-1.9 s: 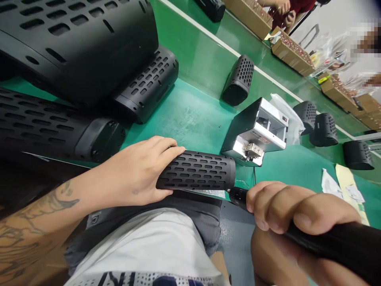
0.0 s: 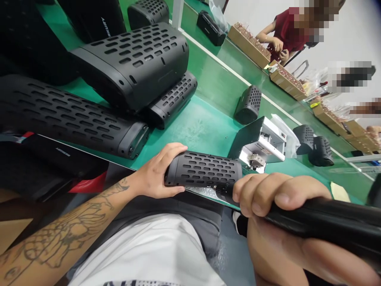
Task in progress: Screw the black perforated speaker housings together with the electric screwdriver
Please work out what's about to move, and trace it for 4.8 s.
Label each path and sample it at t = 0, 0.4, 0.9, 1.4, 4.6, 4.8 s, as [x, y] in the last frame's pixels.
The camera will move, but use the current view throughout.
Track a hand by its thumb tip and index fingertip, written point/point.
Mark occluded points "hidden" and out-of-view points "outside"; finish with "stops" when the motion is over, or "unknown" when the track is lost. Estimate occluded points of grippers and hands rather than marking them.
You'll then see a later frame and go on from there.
black electric screwdriver: [310, 216] [295, 217] [290, 218] [352, 169] hidden [373, 187]
black perforated speaker housing: [202, 172] [202, 173] [202, 173] [206, 174] [202, 176] [206, 185]
left hand: [182, 186]/[187, 148] [183, 187]/[189, 150] [183, 188]/[189, 152] [183, 185]/[194, 153] [187, 194]/[186, 164] [191, 227]/[195, 197]

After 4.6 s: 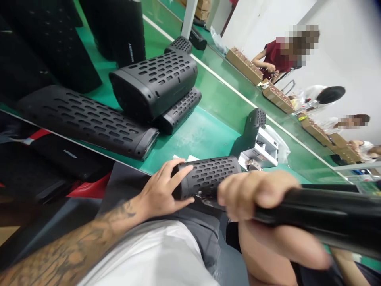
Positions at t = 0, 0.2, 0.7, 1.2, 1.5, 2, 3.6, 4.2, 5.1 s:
black electric screwdriver: hidden [338, 177] [311, 169] [345, 208] [333, 210] [319, 203] hidden [290, 189] [317, 167]
black perforated speaker housing: [207, 177] [210, 185] [214, 192] [214, 171] [214, 171] [214, 171] [212, 175] stops
left hand: [192, 195]/[194, 165] [196, 225]/[202, 195] [200, 213]/[231, 191] [207, 182]/[225, 159] [208, 182]/[224, 160] [206, 182]/[224, 160] [191, 187]/[202, 154] [193, 188]/[202, 157] [192, 188]/[201, 157]

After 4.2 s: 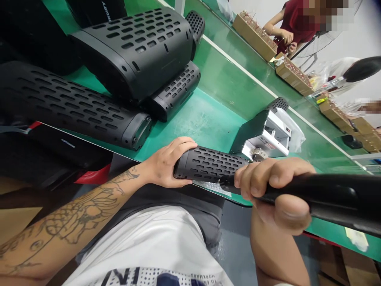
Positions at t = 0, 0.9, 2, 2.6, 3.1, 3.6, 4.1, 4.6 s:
black electric screwdriver: [310, 192] [341, 159] [335, 217] hidden [260, 195] [258, 205] hidden [342, 156]
black perforated speaker housing: [210, 167] [216, 165] [212, 168] [188, 171] [180, 171] [182, 165] [218, 165] [229, 93]
left hand: [190, 179]/[199, 146] [190, 179]/[198, 146] [190, 183]/[197, 149] [193, 184]/[197, 147] [193, 184]/[197, 148] [193, 183]/[197, 148] [184, 180]/[191, 149] [204, 117]/[183, 92]
right hand: [283, 202]/[276, 190] [352, 144]/[327, 152] outside unknown

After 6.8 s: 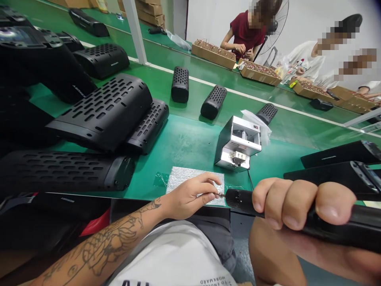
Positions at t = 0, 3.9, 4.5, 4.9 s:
black electric screwdriver: [310, 216] hidden [293, 151] [291, 159]
black perforated speaker housing: [180, 84] [197, 187] [194, 185] [194, 184]
left hand: [214, 199]/[219, 203] [174, 203]/[174, 168] [171, 201]/[170, 170] [174, 203]/[170, 166]

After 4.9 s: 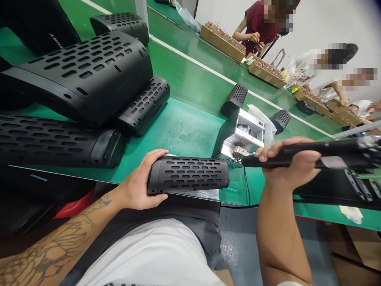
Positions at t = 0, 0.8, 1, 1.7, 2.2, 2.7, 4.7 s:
black electric screwdriver: [310, 156] [257, 224] [255, 223] [251, 214] [240, 198] [295, 150] [191, 245]
left hand: [165, 192]/[165, 152] [169, 193]/[164, 151] [169, 193]/[165, 149] [168, 192]/[166, 151] [169, 194]/[168, 154] [171, 195]/[168, 154] [172, 195]/[165, 157]
right hand: [323, 153]/[288, 146] [297, 268]/[259, 229] outside/[257, 229] [269, 217]/[237, 208] [230, 227]/[224, 203] [339, 144]/[299, 142] unknown

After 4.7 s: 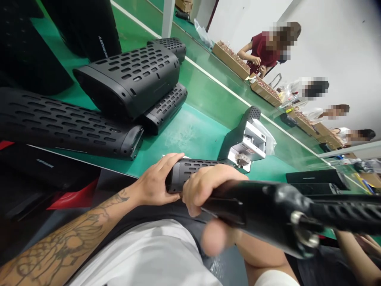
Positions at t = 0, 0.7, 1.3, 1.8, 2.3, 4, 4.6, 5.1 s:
black electric screwdriver: [250, 207] [292, 158] [294, 171] [298, 192] [294, 192] [290, 195] [276, 189] [293, 179]
black perforated speaker housing: [199, 176] [198, 187] [189, 167] [191, 167] [191, 167] [201, 173] stops
left hand: [183, 192]/[182, 156] [188, 206]/[220, 203] [204, 188]/[210, 158] [205, 187]/[209, 158] [206, 188]/[210, 157] [193, 188]/[203, 158] stops
right hand: [217, 248]/[206, 209] [289, 146]/[278, 155] unknown

